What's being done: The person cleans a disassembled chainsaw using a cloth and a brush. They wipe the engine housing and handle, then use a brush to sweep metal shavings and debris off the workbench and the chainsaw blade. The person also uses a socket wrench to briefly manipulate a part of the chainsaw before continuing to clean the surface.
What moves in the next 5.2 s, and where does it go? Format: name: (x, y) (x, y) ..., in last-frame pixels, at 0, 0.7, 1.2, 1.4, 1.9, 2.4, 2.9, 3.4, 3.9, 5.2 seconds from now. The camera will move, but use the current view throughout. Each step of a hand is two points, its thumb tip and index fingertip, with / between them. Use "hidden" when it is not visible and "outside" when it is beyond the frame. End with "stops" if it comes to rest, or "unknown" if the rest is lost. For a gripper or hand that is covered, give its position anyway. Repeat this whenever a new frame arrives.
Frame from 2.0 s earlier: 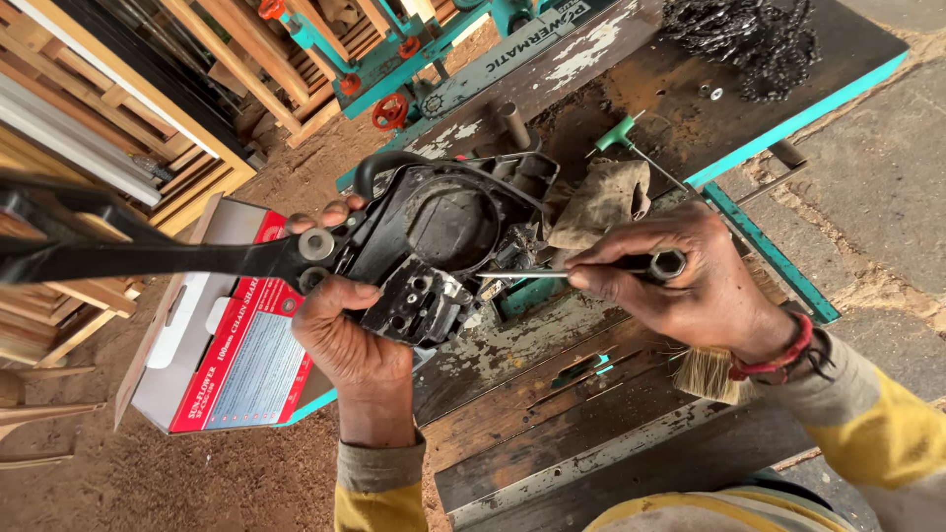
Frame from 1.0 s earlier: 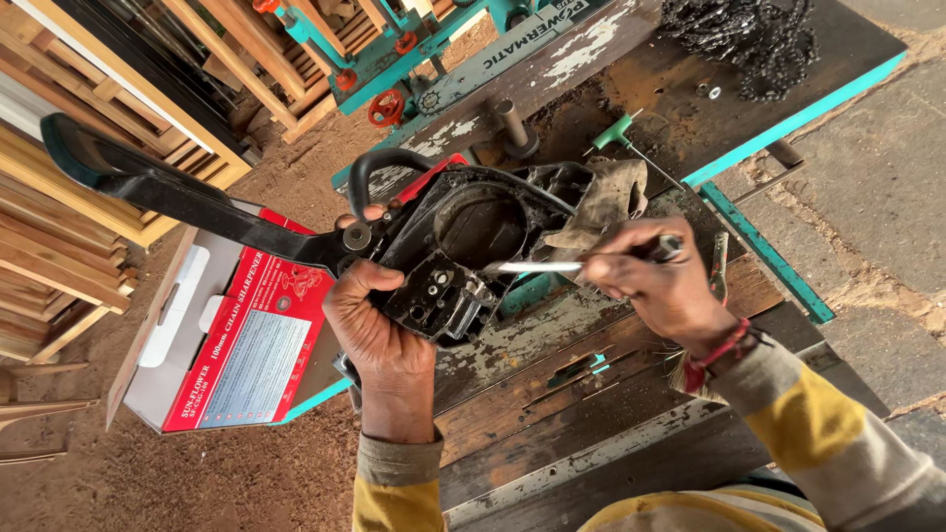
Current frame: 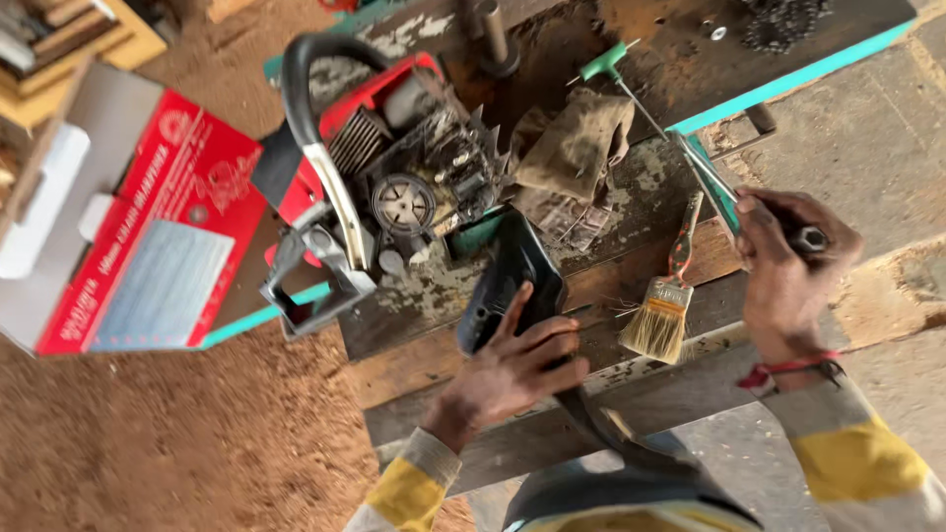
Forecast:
black chainsaw clutch cover with brake handle: (517, 300) (496, 311) (495, 308) (451, 317) (351, 255) (363, 209) (332, 183) (316, 178) (349, 212) (394, 226)
steel T-shaped socket wrench: (746, 204) (565, 255) (549, 267) (532, 277) (576, 287) stops
dirty beige cloth: (573, 155) (573, 155) (573, 155) (573, 155) (584, 178) (600, 108) (421, 208) (419, 229) (450, 174) (532, 143)
left hand: (563, 364)/(585, 364) (528, 367)/(561, 335) (524, 371)/(550, 341) (456, 327)/(425, 285) (338, 290)/(268, 237) (284, 209)/(294, 185) (292, 213)/(323, 189) (276, 197)/(315, 170) (269, 191)/(322, 180) (287, 208)/(344, 196)
right hand: (746, 198)/(745, 194) (617, 257)/(608, 235) (607, 267)/(595, 243) (578, 278)/(563, 260) (564, 213)/(584, 126) (589, 120)/(607, 83) (443, 241)/(393, 202) (437, 279)/(403, 256) (488, 194)/(465, 171) (567, 167)/(517, 154)

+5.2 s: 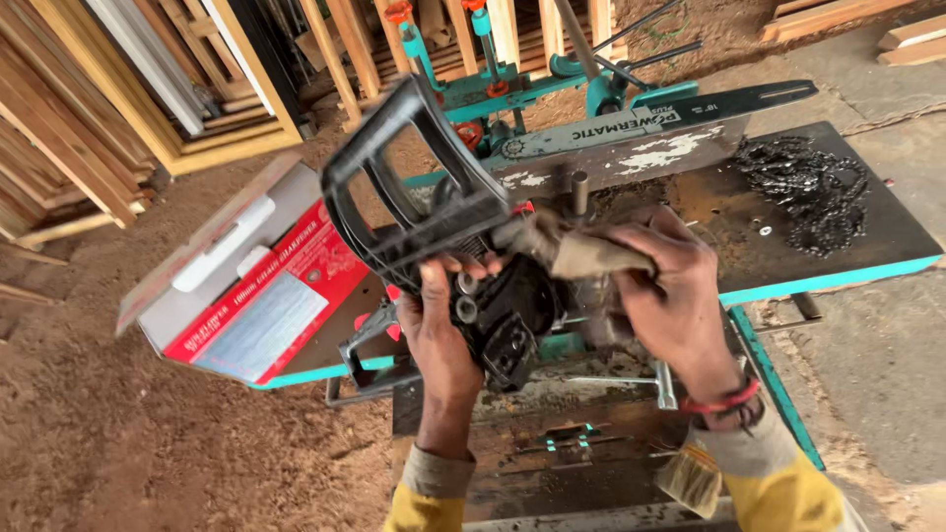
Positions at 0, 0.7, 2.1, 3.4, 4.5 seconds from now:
black chainsaw clutch cover with brake handle: (488, 296) (450, 269) (431, 259) (472, 298) (466, 283)
dirty beige cloth: (579, 259) (520, 306) (542, 206) (584, 170) (579, 329)
left hand: (426, 270)/(457, 270) (410, 248)/(444, 254) (302, 291)/(354, 261) (349, 283)/(412, 280) (398, 242)/(428, 261)
right hand: (612, 280)/(580, 264) (536, 366)/(519, 354) (551, 254)/(549, 241) (605, 163)/(602, 158) (604, 320)/(601, 317)

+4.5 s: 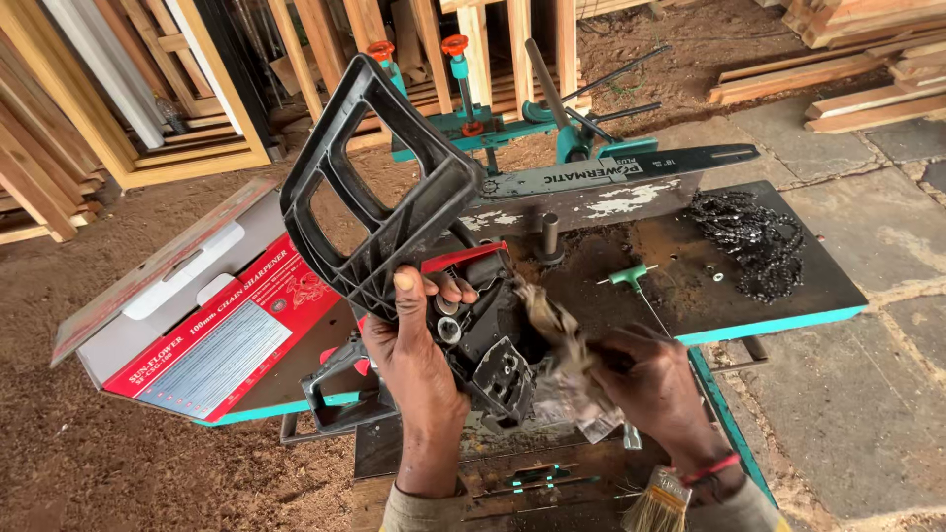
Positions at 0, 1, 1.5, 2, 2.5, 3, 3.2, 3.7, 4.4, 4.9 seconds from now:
black chainsaw clutch cover with brake handle: (470, 318) (468, 325) (481, 334) (474, 336) (469, 342) (451, 335) (457, 334) (476, 334) (488, 342) (472, 346)
dirty beige cloth: (569, 362) (524, 337) (543, 365) (532, 361) (542, 334) (517, 374) (531, 405) (543, 405) (545, 422) (530, 410)
left hand: (405, 275)/(432, 294) (403, 276)/(433, 295) (442, 306)/(445, 300) (409, 307)/(436, 314) (390, 310)/(424, 317) (375, 280)/(412, 301) (393, 276)/(417, 298) (435, 274)/(446, 288) (447, 309)/(457, 312) (408, 303)/(434, 315)
right hand: (593, 354)/(590, 351) (524, 336)/(522, 326) (528, 374)/(515, 379) (531, 375)/(525, 341) (526, 370)/(517, 335) (515, 379)/(494, 361) (528, 404)/(514, 386) (536, 391)/(524, 363) (544, 364)/(530, 368) (525, 392)/(518, 399)

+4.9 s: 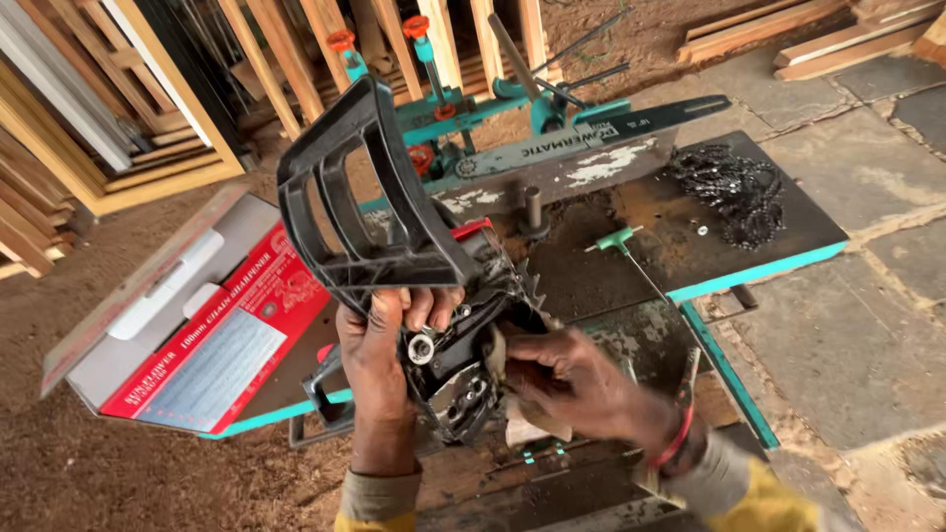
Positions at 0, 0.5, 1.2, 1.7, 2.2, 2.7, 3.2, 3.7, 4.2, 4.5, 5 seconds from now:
black chainsaw clutch cover with brake handle: (451, 332) (465, 343) (491, 334) (469, 324) (462, 339) (494, 328) (479, 333) (478, 344) (390, 334) (370, 346) (478, 339)
dirty beige cloth: (520, 392) (538, 414) (546, 429) (563, 369) (550, 419) (555, 431) (553, 414) (565, 414) (638, 281) (822, 180) (696, 158)
left hand: (381, 298)/(410, 307) (402, 309)/(419, 328) (452, 300)/(455, 300) (412, 305)/(415, 293) (419, 302)/(430, 286) (469, 301)/(471, 302) (452, 318)/(450, 302) (369, 329)/(406, 332) (277, 285)/(317, 316) (268, 311)/(292, 333) (429, 310)/(426, 308)
right hand: (514, 375)/(508, 382) (526, 377)/(510, 364) (534, 360)/(531, 340) (583, 316)/(568, 319) (528, 363)/(515, 376) (540, 365)/(538, 335) (593, 361)/(576, 359) (582, 438)/(594, 387) (702, 300)/(692, 294) (806, 201)/(799, 176) (697, 152)/(732, 112)

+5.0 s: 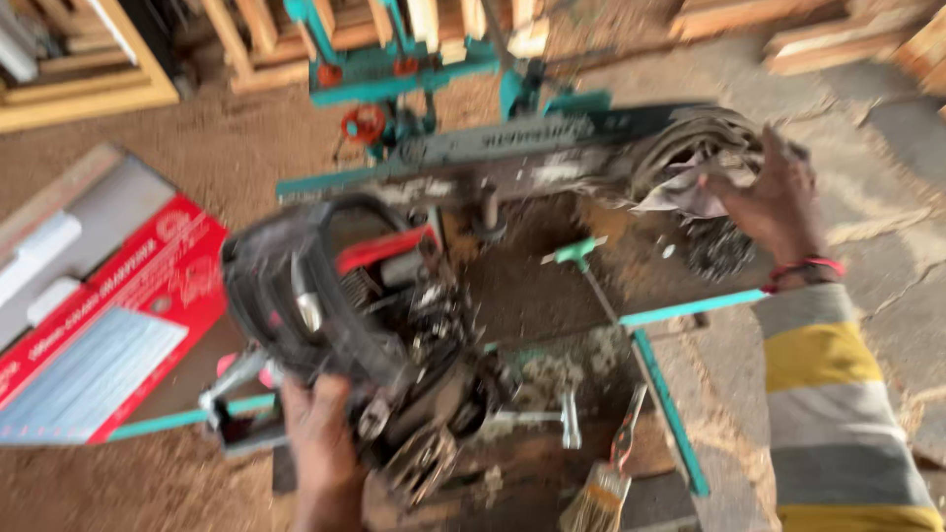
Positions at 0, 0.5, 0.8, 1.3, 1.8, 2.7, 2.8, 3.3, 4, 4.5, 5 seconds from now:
black chainsaw clutch cover with brake handle: (406, 399) (600, 328) (625, 325) (680, 267) (670, 310) (660, 293) (659, 292) (675, 284) (759, 270) (733, 310) (738, 308)
dirty beige cloth: (695, 163) (674, 169) stops
left hand: (345, 361)/(345, 352) (714, 344)/(711, 325) (712, 375)/(733, 366) (698, 350)/(742, 305) (619, 310)/(606, 262) (653, 351)/(640, 296) (658, 355)/(648, 299) (666, 348)/(663, 286) (724, 310)/(681, 235) (624, 295)/(591, 250) (633, 292)/(600, 248)
right hand: (705, 173)/(755, 129) (903, 330)/(816, 295) (816, 389)/(808, 339) (748, 390)/(752, 387) (771, 393)/(766, 383) (747, 391)/(754, 378) (746, 389)/(753, 375) (741, 375)/(748, 343) (763, 330)/(761, 320) (754, 340)/(723, 358) (754, 343)/(729, 359)

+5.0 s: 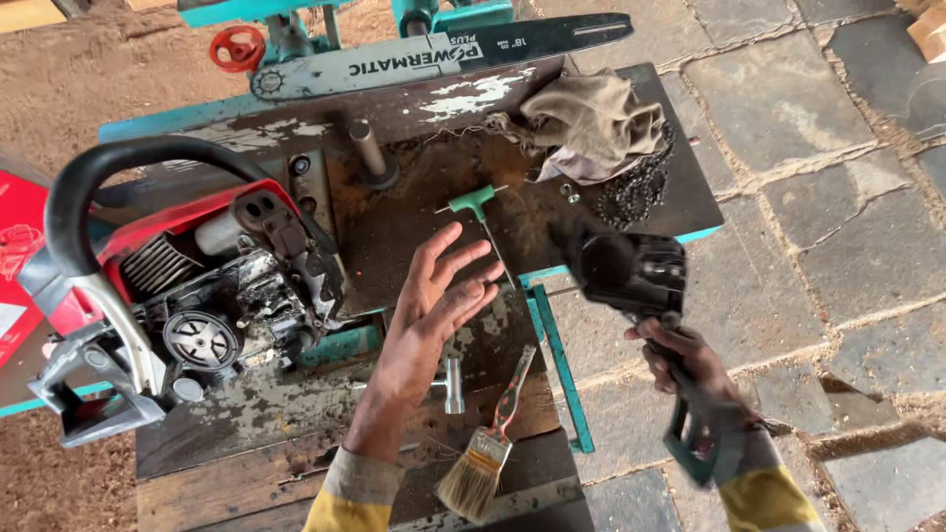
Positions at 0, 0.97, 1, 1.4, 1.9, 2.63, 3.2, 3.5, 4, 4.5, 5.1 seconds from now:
black chainsaw clutch cover with brake handle: (643, 284) (729, 282) (736, 273) (722, 273) (560, 316) outside (60, 432) (99, 412) (56, 439) outside (38, 442)
dirty beige cloth: (594, 126) (594, 126) (594, 126) (594, 126) (594, 126) (594, 126) (594, 126) (565, 123) (597, 70) (551, 136) (551, 136)
paintbrush with red-marked handle: (488, 446) (488, 446) (488, 446) (506, 406) (451, 434) outside (185, 530) (236, 480) (241, 483) outside outside
left hand: (474, 283)/(457, 227) (541, 320)/(543, 269) (536, 321)/(537, 277) (530, 410)/(498, 379) (446, 353)/(458, 347) outside/(26, 424) (68, 524)/(114, 422) (126, 439)/(163, 345) (137, 442)/(182, 338) outside outside/(28, 476)
right hand: (654, 321)/(632, 337) (704, 346)/(702, 355) (715, 341)/(713, 351) (709, 334)/(698, 343) (574, 387)/(579, 381) (424, 388)/(444, 368) (504, 267)/(510, 257) (563, 166)/(592, 108) (640, 71)/(641, 60) (523, 203)/(523, 181) outside

